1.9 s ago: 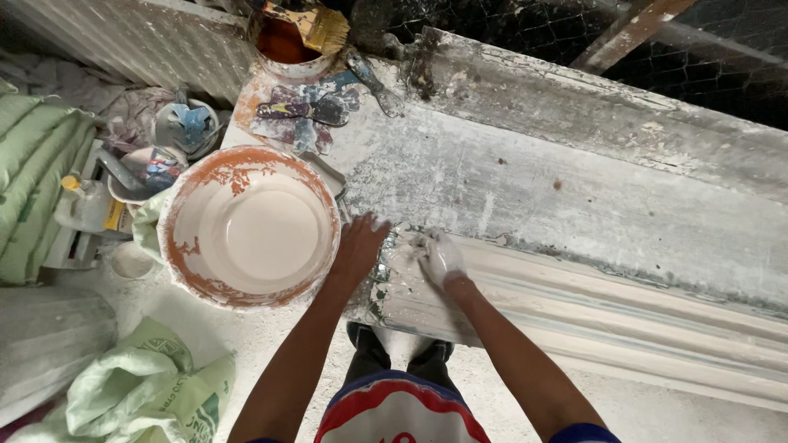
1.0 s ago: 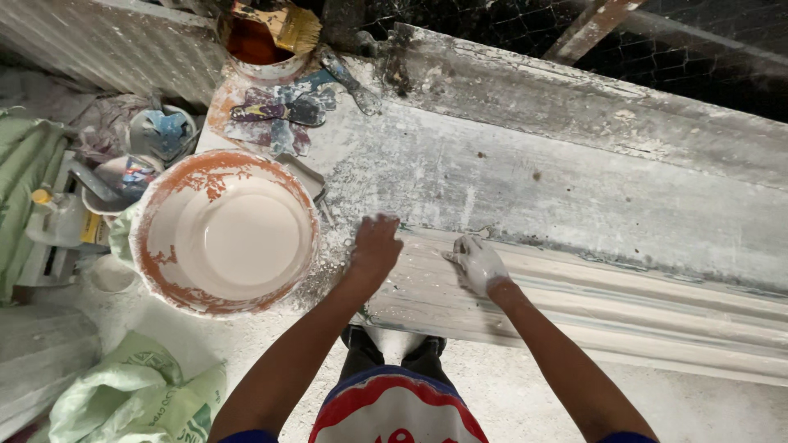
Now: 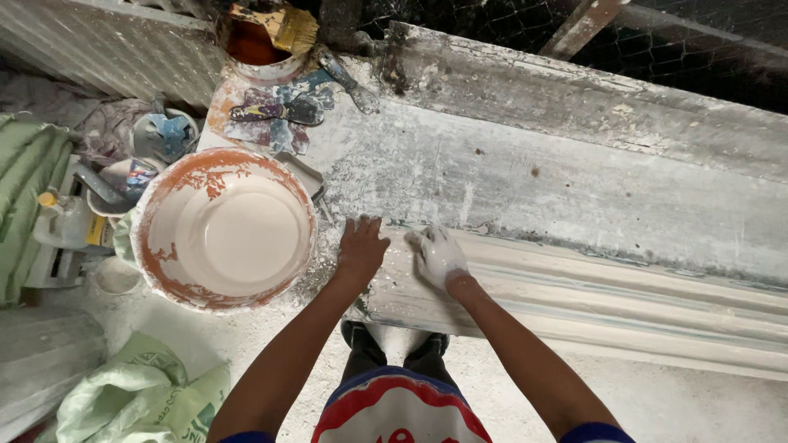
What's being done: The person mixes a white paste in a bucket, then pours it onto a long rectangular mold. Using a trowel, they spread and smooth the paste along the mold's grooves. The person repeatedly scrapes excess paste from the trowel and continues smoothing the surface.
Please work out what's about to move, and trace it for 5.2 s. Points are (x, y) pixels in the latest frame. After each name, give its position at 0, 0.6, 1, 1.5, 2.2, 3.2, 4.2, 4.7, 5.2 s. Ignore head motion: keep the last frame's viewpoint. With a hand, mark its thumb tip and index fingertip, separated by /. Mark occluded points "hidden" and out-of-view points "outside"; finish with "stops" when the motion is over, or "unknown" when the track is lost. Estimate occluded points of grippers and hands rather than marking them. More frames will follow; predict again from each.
orange plastic bucket: (225, 229) (225, 229) (225, 229) (225, 229) (225, 229) (225, 229) (187, 242) (157, 240) (185, 231)
left hand: (377, 251)/(383, 245) (364, 242)/(373, 220) (363, 264)/(367, 242) (358, 283)/(359, 259) (358, 294)/(359, 268) (355, 315)/(345, 288) (164, 254)/(141, 246) (149, 251)/(131, 240) (159, 241)/(145, 235)
right hand: (420, 255)/(412, 234) (374, 249)/(390, 217) (478, 254)/(506, 237) (414, 274)/(439, 241) (539, 282)/(573, 263) (564, 307)/(588, 286) (250, 262)/(252, 253) (253, 250)/(257, 243) (262, 239)/(265, 233)

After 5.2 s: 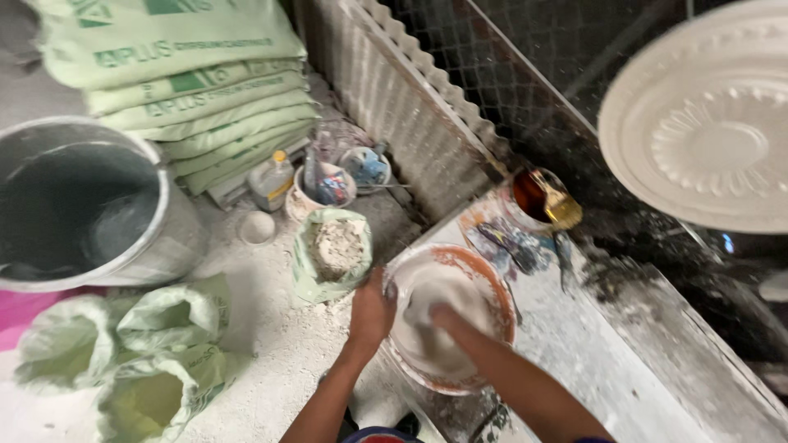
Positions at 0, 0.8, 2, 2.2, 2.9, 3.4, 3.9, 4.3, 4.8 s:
left hand: (391, 283)/(382, 268) (385, 279)/(378, 263) (388, 286)/(379, 265) (392, 284)/(383, 264) (391, 298)/(381, 270) (388, 299)/(379, 277) (388, 300)/(380, 282) (386, 299)/(379, 276) (382, 295)/(376, 275)
right hand: (409, 314)/(410, 310) (427, 324)/(427, 321) (412, 337)/(415, 335) (413, 342)/(416, 340) (427, 310)/(431, 311) (420, 308)/(425, 310) (418, 311)/(422, 315) (427, 318)/(432, 323) (420, 318)/(425, 324)

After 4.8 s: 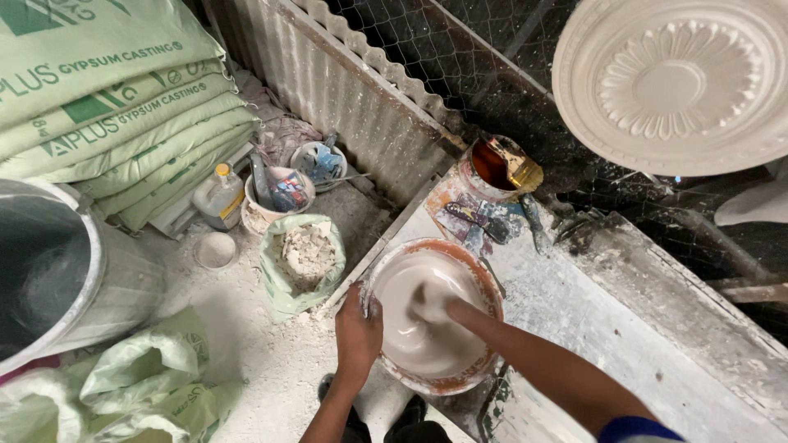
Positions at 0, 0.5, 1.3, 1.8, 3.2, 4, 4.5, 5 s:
orange plastic bucket: (433, 316) (434, 314) (433, 319) (429, 319) (537, 366) (530, 378) (575, 400) outside
left hand: (375, 299)/(363, 281) (376, 301)/(362, 284) (377, 303)/(367, 286) (372, 306)/(357, 295) (539, 377)/(527, 380) (541, 400)/(532, 403) outside outside
right hand: (414, 308)/(421, 312) (419, 320)/(427, 323) (409, 306)/(416, 311) (444, 306)/(445, 299) (555, 358)/(552, 357) (548, 366)/(541, 363) (580, 392)/(572, 387) outside

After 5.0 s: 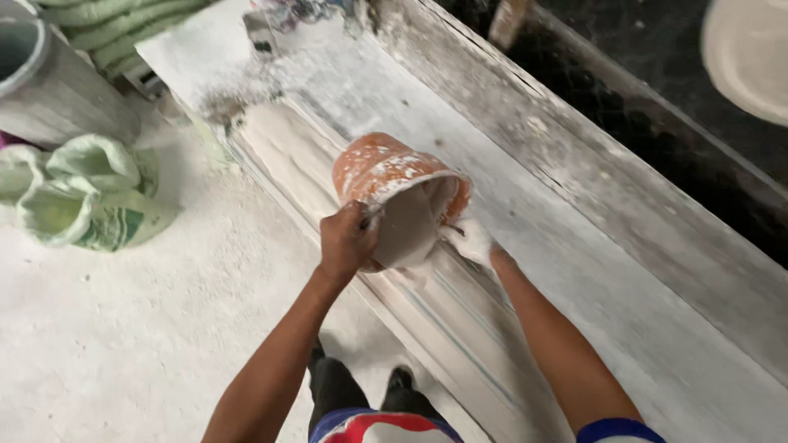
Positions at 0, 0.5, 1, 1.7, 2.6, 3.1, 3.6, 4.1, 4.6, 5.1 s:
orange plastic bucket: (400, 202) (607, 399) outside outside outside outside outside outside outside outside
left hand: (378, 213)/(364, 218) outside outside outside outside outside outside outside outside outside
right hand: (444, 231)/(441, 231) (621, 413)/(614, 403) outside outside outside outside outside outside outside outside

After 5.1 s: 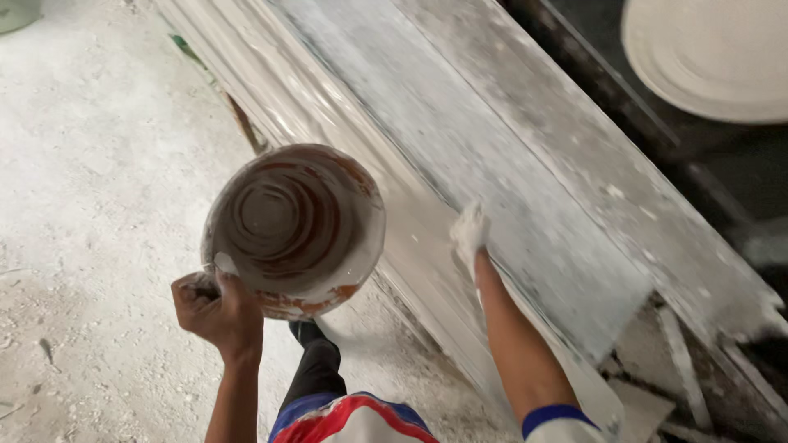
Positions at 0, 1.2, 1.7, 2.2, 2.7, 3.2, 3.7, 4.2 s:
orange plastic bucket: (293, 230) (274, 30) outside (291, 11) outside outside outside outside
left hand: (221, 268)/(216, 283) (226, 9)/(217, 17) outside outside outside outside outside outside
right hand: (474, 203)/(460, 217) (265, 69)/(263, 52) (290, 42)/(292, 26) (294, 30)/(288, 30) (376, 67)/(366, 77) outside outside outside

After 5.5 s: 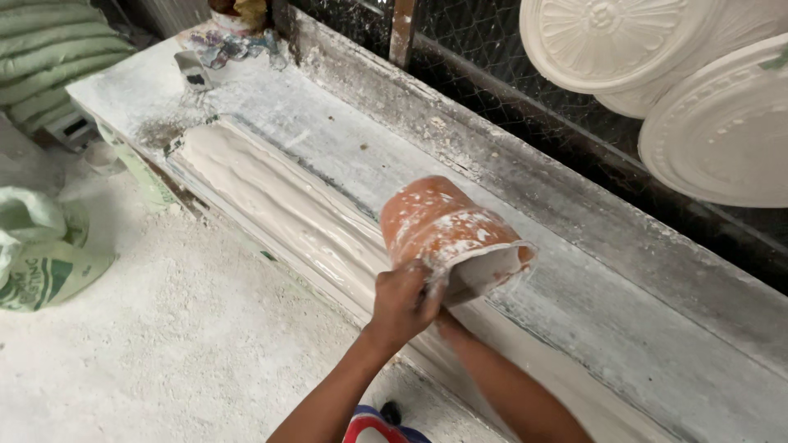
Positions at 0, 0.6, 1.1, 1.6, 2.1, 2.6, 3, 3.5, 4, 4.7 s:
orange plastic bucket: (453, 240) (363, 249) (335, 257) (289, 211) (155, 96) (110, 31) outside outside outside outside
left hand: (439, 283)/(429, 283) (322, 275)/(318, 284) (305, 282)/(302, 291) (290, 228)/(285, 227) (220, 135)/(212, 131) (152, 102)/(145, 103) (68, 98)/(60, 101) (120, 65)/(117, 72) (231, 72)/(237, 74) (263, 87)/(260, 73)
right hand: (415, 258)/(403, 265) (518, 306)/(508, 317) (413, 236)/(395, 237) (333, 306)/(333, 293) (297, 217)/(304, 183) (271, 135)/(249, 144) (267, 129)/(259, 136) (322, 142)/(313, 147) (352, 161)/(346, 163) (354, 206)/(350, 205)

